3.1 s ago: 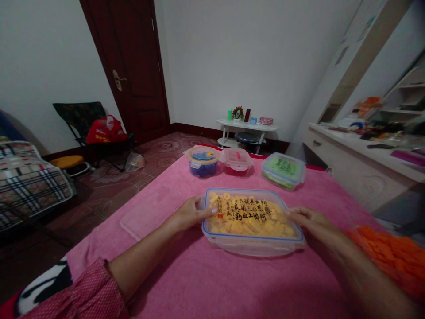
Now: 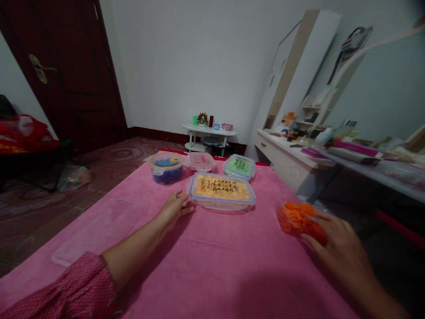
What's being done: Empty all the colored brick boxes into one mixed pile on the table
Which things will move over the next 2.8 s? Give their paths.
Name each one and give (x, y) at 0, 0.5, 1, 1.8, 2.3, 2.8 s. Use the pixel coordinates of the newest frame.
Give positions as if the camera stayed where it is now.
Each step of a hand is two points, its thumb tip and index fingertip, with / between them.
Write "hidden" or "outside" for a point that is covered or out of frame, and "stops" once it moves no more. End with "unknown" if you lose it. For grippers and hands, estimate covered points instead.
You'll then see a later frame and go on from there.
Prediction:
thin clear plastic tub: (301, 222) (258, 231) (204, 243) (210, 243) stops
thin clear plastic lid: (96, 234) (96, 234) (142, 233) (215, 232) (212, 235) (210, 234)
orange toy bricks: (301, 219) (256, 227) (200, 237) (207, 240) stops
left hand: (190, 192)/(186, 188) (140, 238)/(144, 219) unknown

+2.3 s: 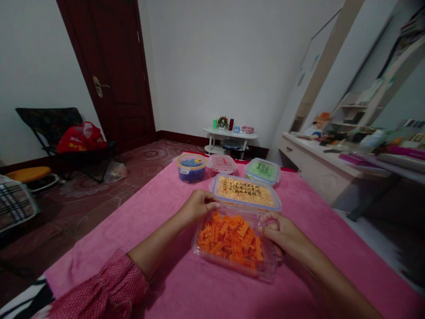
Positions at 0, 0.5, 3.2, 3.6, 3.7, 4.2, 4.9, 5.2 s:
large blue-rimmed lid with calligraphy: (246, 191) (246, 191) (310, 205) (304, 204) stops
large clear plastic box: (246, 198) (246, 198) (308, 211) (300, 209) stops
thin clear plastic tub: (234, 244) (233, 245) (213, 214) stops
thin clear plastic lid: (238, 234) (237, 233) (214, 210) (216, 210) stops
orange toy bricks: (230, 240) (230, 241) (212, 212) stops
yellow toy bricks: (246, 192) (246, 192) (310, 206) (302, 204) stops
left hand: (221, 206)/(221, 207) (219, 212)/(220, 192) (197, 202)/(189, 205) (199, 201)/(191, 204) (199, 201)/(191, 203) (199, 194)/(196, 199) (188, 208)/(196, 194) (192, 226)/(199, 191)
right hand: (258, 227)/(261, 225) (263, 225)/(261, 214) (347, 213)/(350, 221) unknown

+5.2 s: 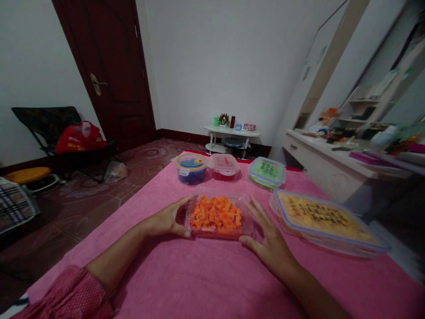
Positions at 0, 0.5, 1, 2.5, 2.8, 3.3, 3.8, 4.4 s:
thin clear plastic tub: (216, 218) (224, 222) (240, 220) (253, 221) (252, 223) (244, 233) (201, 193) (137, 154)
thin clear plastic lid: (218, 213) (223, 241) (258, 183) hidden (297, 180) (281, 188) (220, 202) (147, 218)
orange toy bricks: (216, 216) (225, 220) (240, 220) (254, 222) (251, 223) (243, 219) stops
left hand: (192, 236)/(199, 195) (209, 246)/(204, 196) (224, 231)/(231, 195) (261, 249)/(252, 189) (249, 228)/(241, 197) (224, 250)/(231, 213) (179, 192)/(193, 200) (109, 170)/(145, 172)
right hand: (243, 234)/(245, 206) (258, 233)/(248, 226) (271, 211)/(271, 209) unknown

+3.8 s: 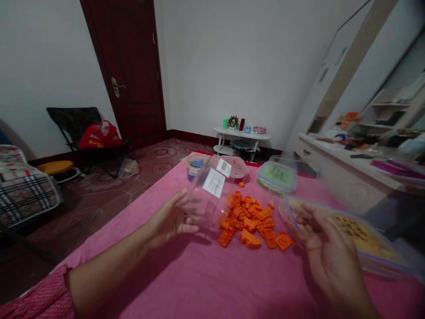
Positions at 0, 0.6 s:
thin clear plastic tub: (211, 193) (155, 152)
thin clear plastic lid: (229, 204) (159, 214)
left hand: (190, 191)/(203, 200) (130, 166)/(160, 170)

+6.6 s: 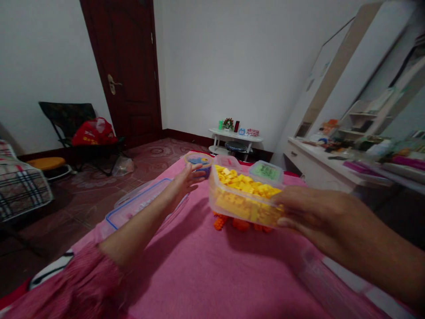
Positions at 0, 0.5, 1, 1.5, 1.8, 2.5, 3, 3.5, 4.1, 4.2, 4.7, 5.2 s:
large clear plastic box: (246, 195) (243, 211) (247, 194) (249, 194) (238, 194) (233, 191) (282, 174) (320, 184) (297, 185) stops
yellow toy bricks: (246, 194) (237, 210) (240, 200) (244, 207) (237, 213) stops
left hand: (192, 165)/(204, 168) (207, 175)/(221, 178) (207, 178)/(219, 180) (209, 178)/(221, 181) (209, 178)/(222, 180) (207, 176)/(217, 174) (211, 181)/(214, 181) (215, 182)/(215, 184) stops
right hand: (277, 222)/(269, 217) (242, 212)/(238, 209) (252, 182)/(247, 180) (259, 181)/(257, 178) (251, 185)/(248, 181) (247, 184)/(243, 180) (312, 164)/(310, 159) (313, 169)/(314, 167) (275, 166)/(275, 164) (259, 167)/(257, 164) (243, 182)/(240, 179) (254, 180)/(247, 183)

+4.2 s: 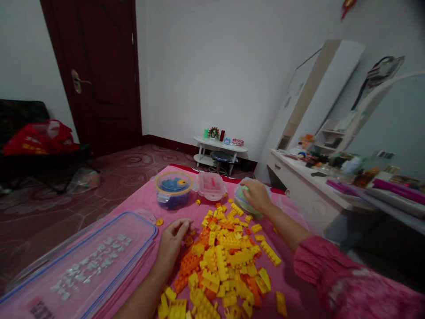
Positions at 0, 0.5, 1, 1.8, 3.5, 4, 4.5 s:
small blue-rimmed lid with calligraphy: (251, 195) (251, 195) (251, 195) (251, 195) hidden (71, 283) (76, 278)
right hand: (246, 191)/(244, 187) (228, 207)/(225, 203) (240, 210)/(233, 211) (267, 228)/(265, 227) unknown

